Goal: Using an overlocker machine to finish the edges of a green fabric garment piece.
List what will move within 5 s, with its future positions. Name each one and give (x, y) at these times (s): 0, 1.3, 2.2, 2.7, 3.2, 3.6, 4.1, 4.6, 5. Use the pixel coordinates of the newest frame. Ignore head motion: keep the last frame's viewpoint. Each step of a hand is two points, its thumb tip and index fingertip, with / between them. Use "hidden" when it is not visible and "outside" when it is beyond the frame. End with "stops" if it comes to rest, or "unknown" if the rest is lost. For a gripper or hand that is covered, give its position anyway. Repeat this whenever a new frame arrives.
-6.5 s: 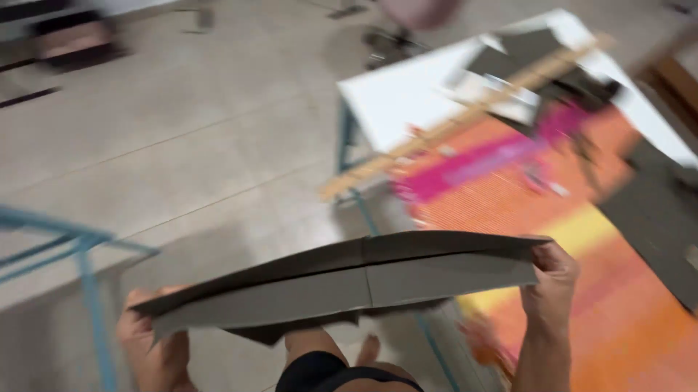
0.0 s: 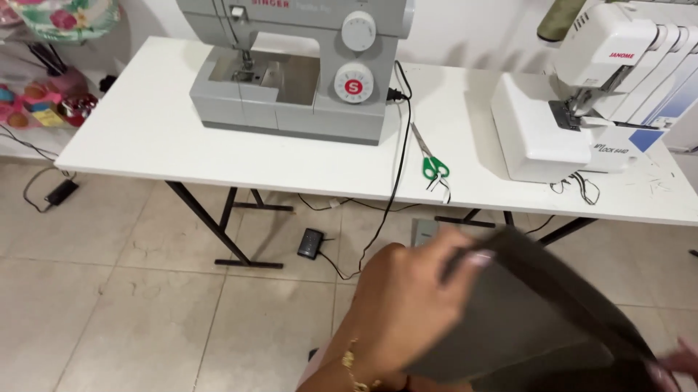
olive green fabric garment piece: (534, 321) hidden (483, 271) stops
gray Singer sewing machine: (300, 68) (265, 49) (342, 95) stops
green-handled scissors: (429, 156) (429, 156) (439, 171) (419, 169) stops
tangle of dark fabric trimmings: (578, 187) (578, 187) (578, 187) (587, 211) (619, 218) (572, 213) (559, 253) (586, 312) (560, 298)
left hand: (478, 259)/(470, 253) (217, 103)/(196, 91) (420, 199)/(418, 167) unknown
right hand: (638, 345)/(663, 318) (324, 139)/(363, 93) (454, 202)/(453, 172) (579, 214)/(578, 207) (637, 222)/(648, 202) (599, 217)/(607, 201) (667, 193)/(642, 197) outside outside

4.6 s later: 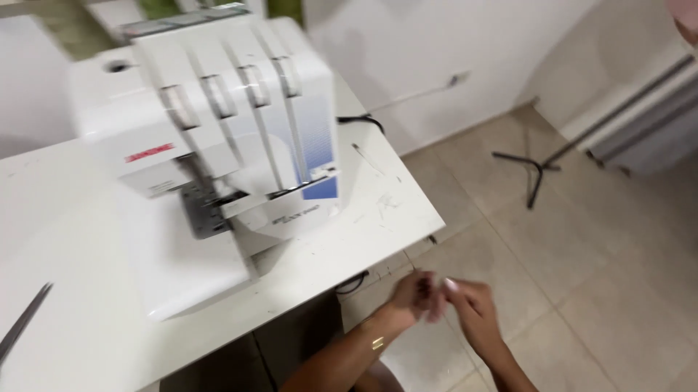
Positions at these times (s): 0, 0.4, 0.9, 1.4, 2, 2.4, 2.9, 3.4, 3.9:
olive green fabric garment piece: (262, 354) (262, 354) (262, 354) (262, 354) (262, 354) (262, 354) (262, 354) (257, 381) (269, 379)
green-handled scissors: (20, 324) (20, 324) (20, 324) (20, 324) (20, 324) (20, 324) (1, 346) outside outside
tangle of dark fabric trimmings: (425, 290) (410, 276) stops
left hand: (429, 271)/(424, 280) (440, 317)/(457, 295) (152, 202)/(108, 158) outside/(118, 129) outside/(115, 93) (149, 240)/(160, 204) outside outside outside
right hand: (444, 280)/(435, 319) (446, 293)/(424, 323) (356, 163)/(351, 149) (323, 136)/(312, 128) (349, 130)/(329, 112) (332, 279)/(327, 258) (269, 381)/(251, 375) (267, 323)/(262, 305) (229, 333)/(233, 318)

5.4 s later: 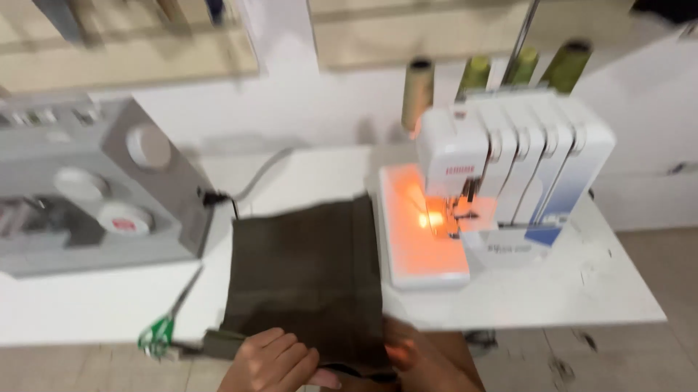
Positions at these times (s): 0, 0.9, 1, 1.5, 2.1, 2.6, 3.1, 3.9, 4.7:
olive green fabric garment piece: (305, 283) (307, 248) (301, 246) (285, 203) (366, 298) (347, 284) (361, 265) (386, 271) (364, 278)
left hand: (320, 371)/(303, 359) (319, 164)/(323, 164) (303, 145)/(305, 147) (317, 42)/(329, 42) (418, 245)/(384, 235) (448, 275)/(444, 250) (450, 262)/(448, 229) (414, 123)/(420, 121) (429, 228)/(406, 195)
right hand: (383, 340)/(365, 321) (380, 312)/(364, 286) (384, 304)/(368, 279) (355, 307)/(352, 313) (438, 325)/(452, 349) (437, 336)/(455, 362) (477, 297)/(470, 297) (465, 248)/(455, 240) (482, 286)/(476, 281)

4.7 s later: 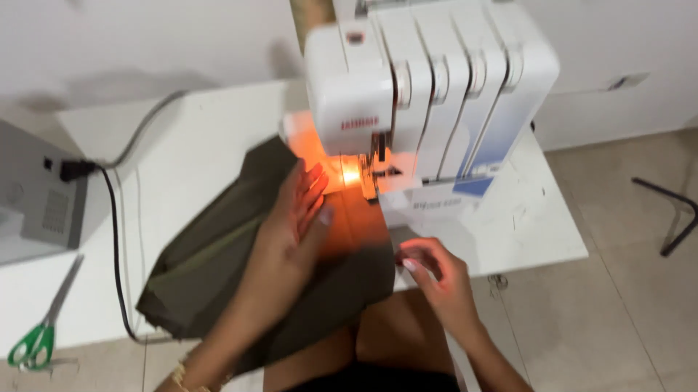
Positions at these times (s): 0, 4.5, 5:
olive green fabric garment piece: (267, 267) (266, 242) (269, 240)
left hand: (326, 213)/(302, 164) (350, 205)/(356, 167) (350, 199)/(356, 165)

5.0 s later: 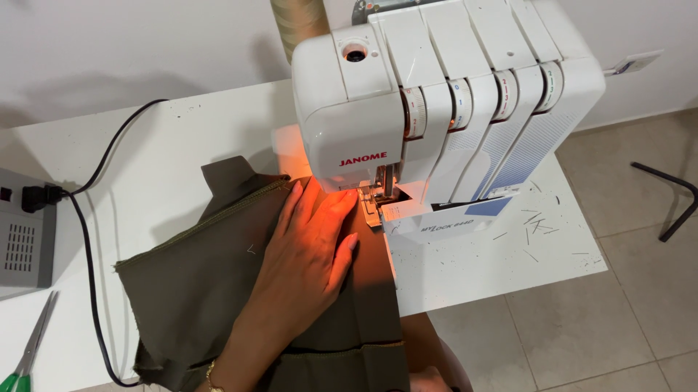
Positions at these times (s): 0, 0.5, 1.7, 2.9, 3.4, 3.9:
olive green fabric garment piece: (260, 294) (268, 295) (283, 288) (288, 276) (290, 269) (295, 260)
left hand: (352, 238)/(357, 197) (351, 223)/(357, 199) (345, 196)/(344, 191) (333, 178)/(349, 159) (330, 169)/(347, 132) (335, 163)/(346, 118)

